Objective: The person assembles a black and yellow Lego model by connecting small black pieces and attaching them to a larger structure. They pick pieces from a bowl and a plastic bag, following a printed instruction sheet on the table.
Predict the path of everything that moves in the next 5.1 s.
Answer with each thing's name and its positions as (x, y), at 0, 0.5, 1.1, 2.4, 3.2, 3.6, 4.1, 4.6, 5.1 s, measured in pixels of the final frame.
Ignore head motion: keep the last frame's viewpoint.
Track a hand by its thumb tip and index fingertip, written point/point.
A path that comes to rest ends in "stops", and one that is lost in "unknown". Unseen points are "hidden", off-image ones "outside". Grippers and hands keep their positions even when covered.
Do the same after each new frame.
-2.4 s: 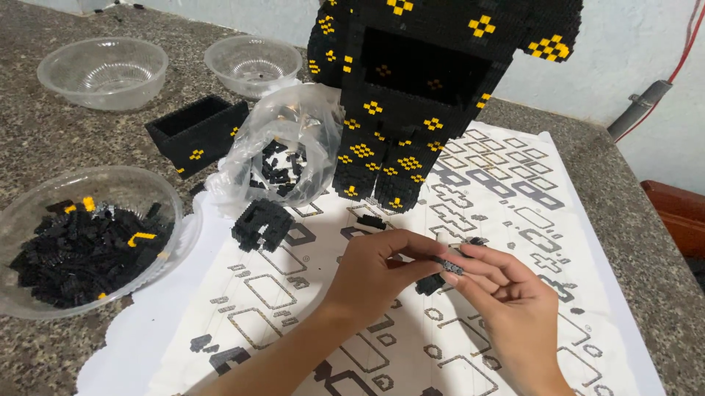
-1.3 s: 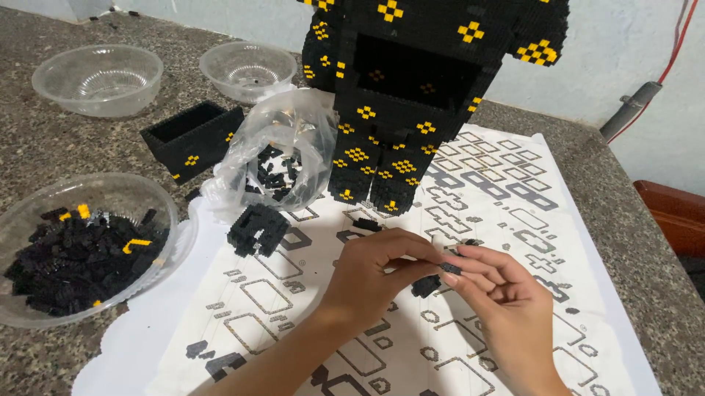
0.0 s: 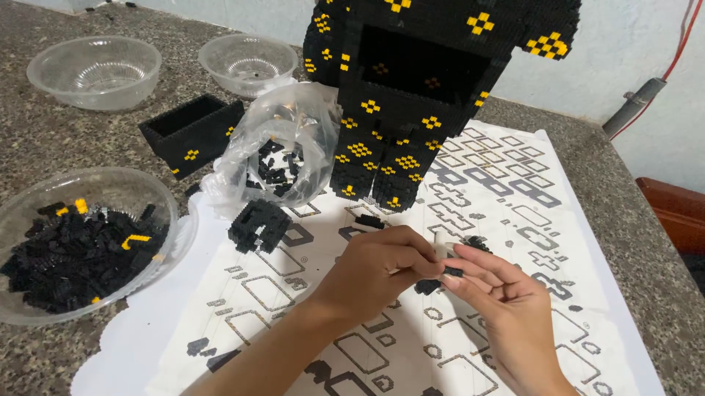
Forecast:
small flat black brick piece: (453, 272) (454, 273) (434, 281) (450, 262) (453, 264) stops
left hand: (432, 269)/(441, 272) (432, 274)/(441, 279) (428, 285)/(429, 277) (436, 260)/(444, 251) (439, 264)/(444, 256) (439, 263)/(446, 259) (433, 261)/(446, 246) (441, 259)/(451, 250) (445, 263)/(450, 261)
right hand: (448, 281)/(453, 250) (448, 284)/(453, 252) (437, 296)/(440, 264) (457, 271)/(449, 253) (460, 276)/(456, 258) (463, 282)/(463, 262) (461, 277)/(458, 259) (461, 274)/(461, 254) (458, 281)/(462, 259)

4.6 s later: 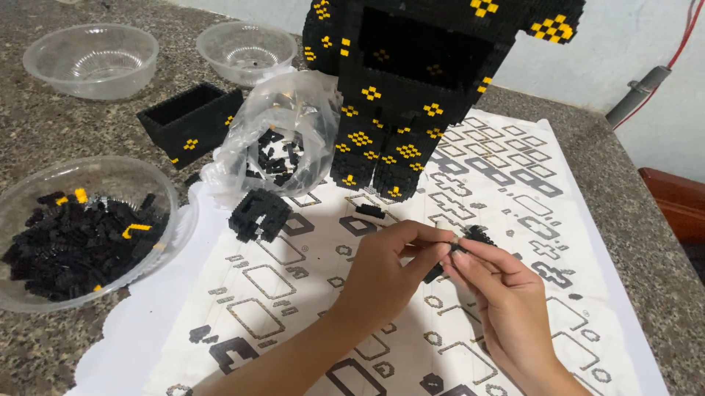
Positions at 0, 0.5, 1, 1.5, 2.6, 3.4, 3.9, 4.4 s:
small flat black brick piece: (455, 249) (456, 252) (453, 249) (430, 246) (430, 253) (437, 253) (439, 250) (446, 251)
small black brick cluster: (433, 273) (433, 273) (433, 273) (433, 273) (462, 287) (460, 297) stops
left hand: (442, 246)/(451, 238) (446, 250)/(450, 248) (442, 246)/(446, 237) (422, 249)/(426, 251) (422, 243)/(428, 246) (437, 259)/(441, 251) (437, 256)/(444, 247) (435, 248)/(446, 235)
right hand: (461, 262)/(461, 242) (459, 269)/(462, 247) (460, 262)/(458, 242) (432, 266)/(431, 244) (444, 269)/(437, 245) (452, 270)/(447, 252) (455, 263)/(461, 242) (460, 262)/(465, 238)

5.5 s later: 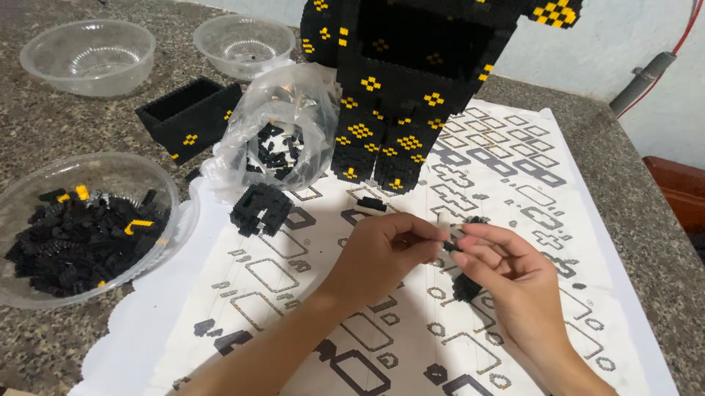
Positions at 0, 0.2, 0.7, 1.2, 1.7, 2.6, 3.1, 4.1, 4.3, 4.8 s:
small flat black brick piece: (451, 246) (451, 250) (451, 249) (443, 251) (440, 247) (436, 253) (431, 260) (424, 261) stops
small white plastic hammer: (443, 221) (443, 221) (443, 221) (443, 221) (443, 221) (443, 221) (443, 221) (421, 233) (423, 213) (434, 243)
left hand: (435, 245)/(442, 239) (436, 250)/(441, 243) (434, 248)/(438, 248) (444, 257)/(448, 237) (439, 249)/(443, 236) (446, 262)/(438, 262) (428, 260)/(421, 255) (405, 235)/(398, 234) (409, 212)/(414, 216) (421, 240)/(427, 236)
right hand: (459, 262)/(465, 230) (456, 264)/(467, 223) (458, 264)/(469, 211) (463, 265)/(473, 207) (458, 259)/(458, 229) (453, 262)/(444, 234) (434, 270)/(435, 240) (444, 268)/(441, 253) (443, 268)/(444, 256) (443, 266)/(446, 250)

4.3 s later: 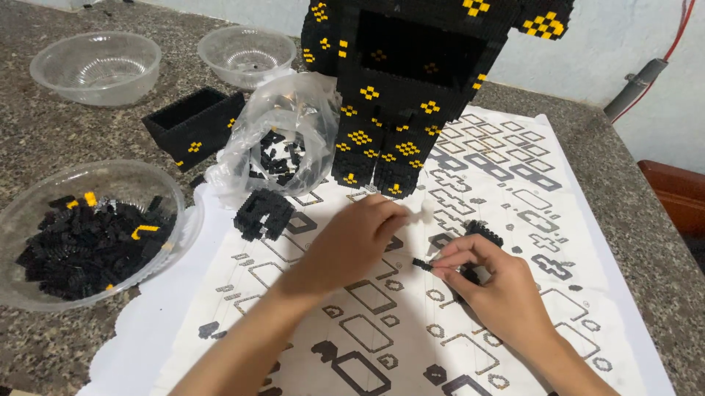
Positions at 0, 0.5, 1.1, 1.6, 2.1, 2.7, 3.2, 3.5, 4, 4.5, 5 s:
small flat black brick piece: (423, 264) (422, 263) (423, 265) (420, 267) (420, 255) (421, 249) (425, 252) (428, 254) (432, 257) stops
small white plastic hammer: (420, 216) (430, 243) (431, 244) (423, 247) (424, 223) (432, 229) (425, 225) (426, 230) (431, 234) (423, 224) (421, 225)
left hand: (408, 215)/(413, 220) (420, 243)/(425, 239) (418, 244)/(425, 243) (414, 268)/(421, 250) (419, 254)/(420, 233) (419, 255)/(422, 236) (419, 250)/(420, 233) (419, 249)/(422, 238) (428, 259)/(428, 240) (425, 252)/(427, 246) (429, 250)/(427, 252)
right hand: (442, 271)/(442, 259) (441, 268)/(445, 253) (441, 269)/(443, 253) (435, 274)/(437, 257) (438, 275)/(422, 254) (440, 269)/(422, 246) (422, 283)/(409, 272) (419, 285)/(410, 271) (438, 272)/(435, 252) (438, 272)/(439, 245) (443, 266)/(442, 236)

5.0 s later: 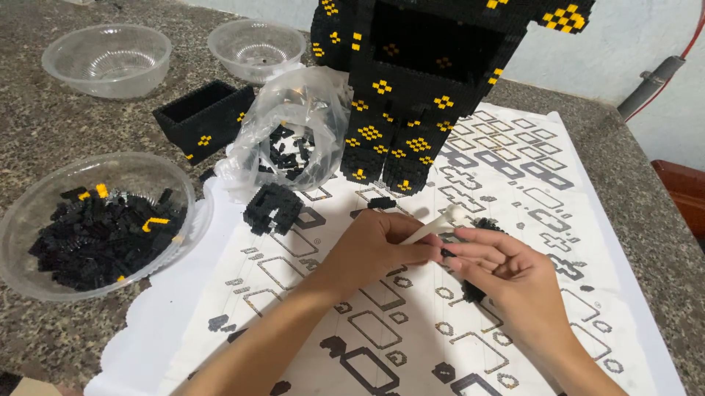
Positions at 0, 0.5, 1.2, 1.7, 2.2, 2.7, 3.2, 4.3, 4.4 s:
small flat black brick piece: (447, 253) (446, 258) (444, 260) (441, 262) (442, 261) (434, 263) stops
small white plastic hammer: (441, 222) (443, 225) (442, 226) (443, 229) (444, 234) (432, 224) (429, 221) (442, 263) (454, 248)
left hand: (441, 248)/(439, 250) (441, 260)/(442, 250) (439, 262)/(443, 253) (436, 259)/(433, 261) (435, 257)/(430, 260) (426, 230)/(429, 230) (421, 229)/(423, 232) (454, 262)/(411, 279) (447, 247)/(429, 268)
right hand: (455, 264)/(454, 235) (455, 265)/(457, 239) (452, 268)/(454, 238) (448, 272)/(450, 236) (450, 272)/(451, 242) (437, 277)/(428, 252) (447, 277)/(425, 264) (449, 269)/(441, 243) (446, 268)/(446, 251)

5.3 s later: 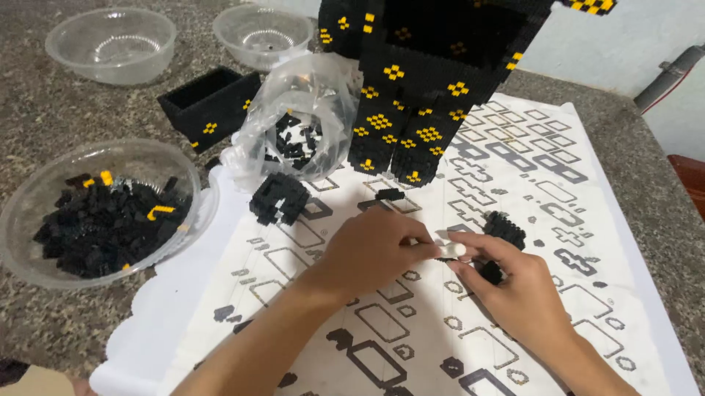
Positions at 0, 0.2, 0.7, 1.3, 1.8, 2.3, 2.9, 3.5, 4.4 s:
small white plastic hammer: (449, 250) (450, 251) (459, 258) (462, 261) (465, 252) (462, 251) (459, 250) (444, 225) (448, 224)
left hand: (438, 247)/(428, 261) (439, 247)/(432, 258) (441, 255)/(435, 262) (449, 264)/(441, 249) (444, 259)/(454, 242) (438, 251)/(439, 257) (436, 252)/(437, 260) (426, 234)/(436, 224) (438, 254)/(448, 243)
right hand: (454, 268)/(452, 238) (454, 267)/(450, 237) (449, 268)/(448, 241) (463, 273)/(455, 238) (453, 265)/(454, 243) (454, 267)/(453, 241) (453, 268)/(453, 241) (460, 262)/(462, 231) (471, 258)/(471, 229)

